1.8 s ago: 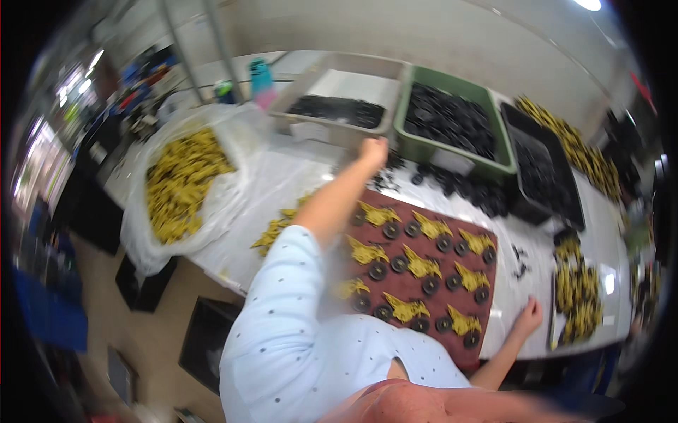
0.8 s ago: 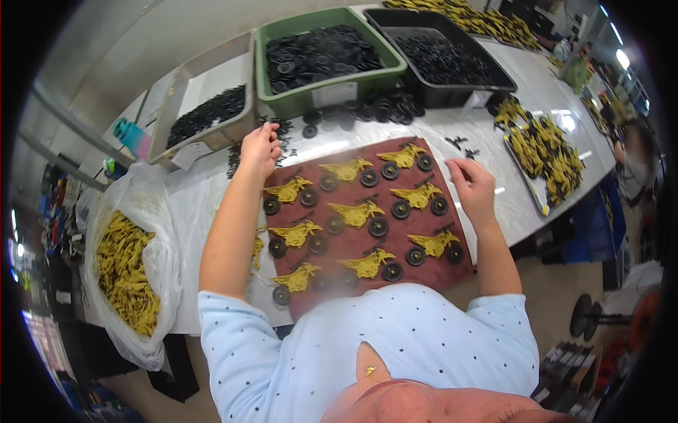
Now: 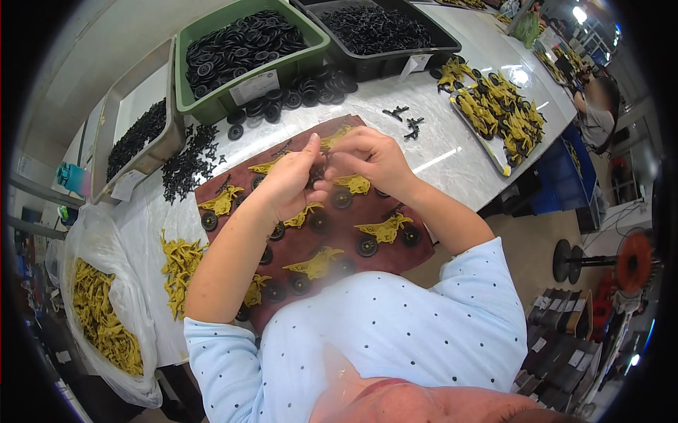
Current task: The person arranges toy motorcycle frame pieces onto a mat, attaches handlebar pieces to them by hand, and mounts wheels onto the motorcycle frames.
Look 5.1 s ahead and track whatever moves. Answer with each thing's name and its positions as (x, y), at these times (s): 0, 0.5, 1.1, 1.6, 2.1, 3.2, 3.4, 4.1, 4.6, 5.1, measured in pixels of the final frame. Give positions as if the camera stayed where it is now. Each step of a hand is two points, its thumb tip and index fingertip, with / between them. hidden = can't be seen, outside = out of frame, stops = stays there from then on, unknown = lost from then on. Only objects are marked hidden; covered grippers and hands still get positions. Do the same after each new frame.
handful of small black plastic parts: (318, 170) hidden hidden hidden hidden (301, 143) (300, 141) (291, 148) hidden hidden
left hand: (319, 136)/(332, 160) (328, 136)/(323, 129) (331, 141)/(322, 138) (333, 141)/(326, 137) (334, 139)/(329, 136) (298, 107)/(315, 133) (297, 114)/(309, 130) (294, 124)/(298, 139) (280, 158)/(272, 155) (279, 160)/(268, 157)
right hand: (341, 159)/(333, 148) (349, 139)/(345, 136) (353, 148)/(359, 149) (359, 151)/(364, 149) (358, 149)/(367, 148) (309, 133)/(308, 127) (307, 132)/(304, 122) (302, 134)/(298, 127) (299, 164)/(298, 159) (289, 179)/(292, 171)

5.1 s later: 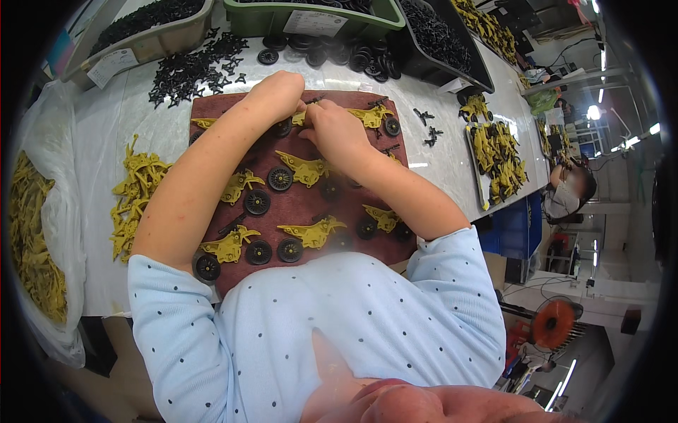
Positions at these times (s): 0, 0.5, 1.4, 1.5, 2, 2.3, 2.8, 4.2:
black toy handlebar piece: (312, 100) hidden hidden hidden hidden hidden hidden (331, 97)
right hand: (307, 131)/(312, 124) (326, 114)/(323, 102) (316, 130)/(325, 131) (314, 130)/(324, 131) (320, 124)/(325, 137) (317, 129)/(325, 139) (319, 118)/(326, 129) (339, 97)/(332, 90)

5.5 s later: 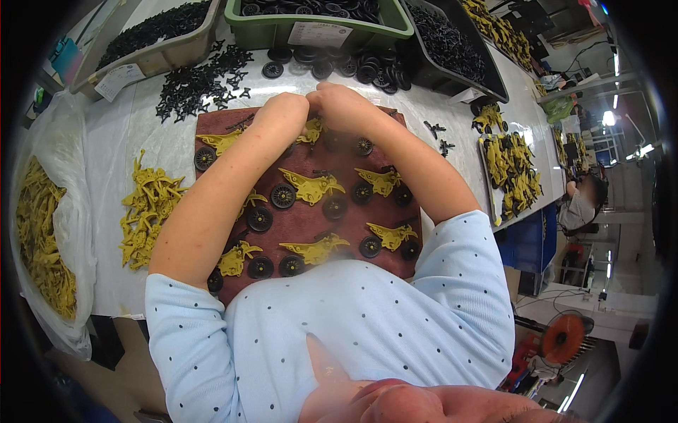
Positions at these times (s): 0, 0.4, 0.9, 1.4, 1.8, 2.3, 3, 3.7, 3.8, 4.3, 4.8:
left hand: (299, 129)/(290, 119) (301, 133)/(290, 120) (298, 128)/(287, 118) (307, 73)/(300, 101) (276, 76)/(281, 107) (256, 83)/(268, 106) (234, 134)/(222, 129) (223, 140)/(219, 129) (225, 136)/(224, 127) (230, 120)/(231, 113) (202, 105)/(229, 141)
right hand: (324, 115)/(314, 110) (314, 117)/(324, 111) (311, 118)/(322, 111) (296, 94)/(294, 83) (275, 111)/(274, 102) (266, 102)/(264, 98) (265, 128)/(264, 126) (246, 152)/(251, 148) (246, 153)/(251, 149) (236, 143)/(256, 147) (218, 163)/(215, 148)

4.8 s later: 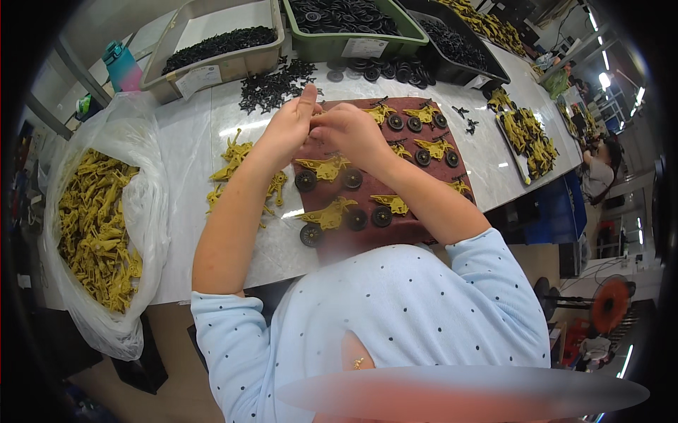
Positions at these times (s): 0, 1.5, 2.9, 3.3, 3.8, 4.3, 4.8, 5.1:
handful of small black plastic parts: hidden hidden hidden (325, 149) (365, 151) hidden hidden hidden
left hand: (312, 84)/(324, 117) (322, 162)/(314, 159) (324, 163)/(317, 159) (332, 108)/(337, 140) (381, 111)/(382, 143) (372, 154)/(365, 148) stops
right hand: (318, 132)/(313, 122) (341, 180)/(347, 180) (338, 180)/(348, 183) (343, 153)/(337, 138) (371, 149)/(368, 143) (397, 164)/(397, 162) (394, 169)/(395, 167) (390, 171)/(394, 173)

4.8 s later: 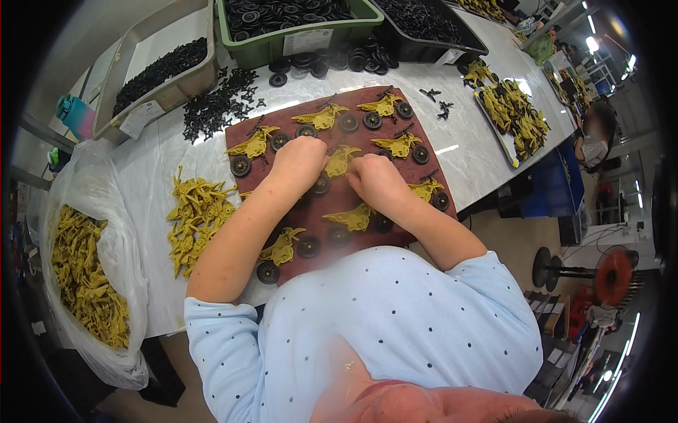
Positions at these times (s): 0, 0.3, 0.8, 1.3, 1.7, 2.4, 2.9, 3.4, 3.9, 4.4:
left hand: (324, 160)/(316, 159) (328, 159)/(319, 159) (326, 159)/(318, 157) (324, 149)/(310, 148) (364, 106)/(372, 130) (381, 122)/(386, 141) (386, 145)/(374, 140) (382, 145)/(375, 143) (382, 145)/(375, 144) (392, 127)/(376, 129)
right hand: (352, 176)/(354, 173) (349, 177)/(355, 179) (344, 178)/(347, 177) (343, 171)/(353, 172) (355, 150)/(351, 133) (396, 140)/(392, 131) (406, 172)/(407, 168) (405, 162)/(407, 160) (401, 163)/(405, 166) (411, 153)/(408, 149)

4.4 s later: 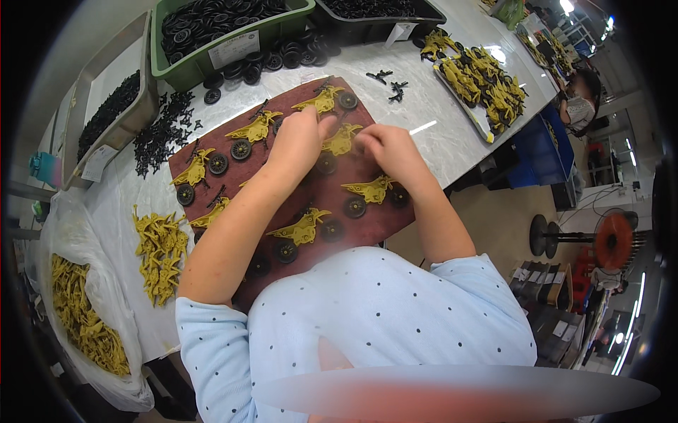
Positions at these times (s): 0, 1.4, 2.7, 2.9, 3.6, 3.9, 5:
left hand: (333, 122)/(317, 127) (360, 187)/(350, 180) (354, 188)/(353, 186) (355, 186)/(344, 183) (310, 180)/(324, 168) (285, 210)/(285, 208) (292, 219)/(286, 218)
right hand: (359, 146)/(357, 143) (386, 204)/(390, 205) (381, 204)/(385, 205) (382, 197)/(387, 196) (329, 197)/(330, 183) (340, 221)/(336, 211) (328, 231)/(326, 224)

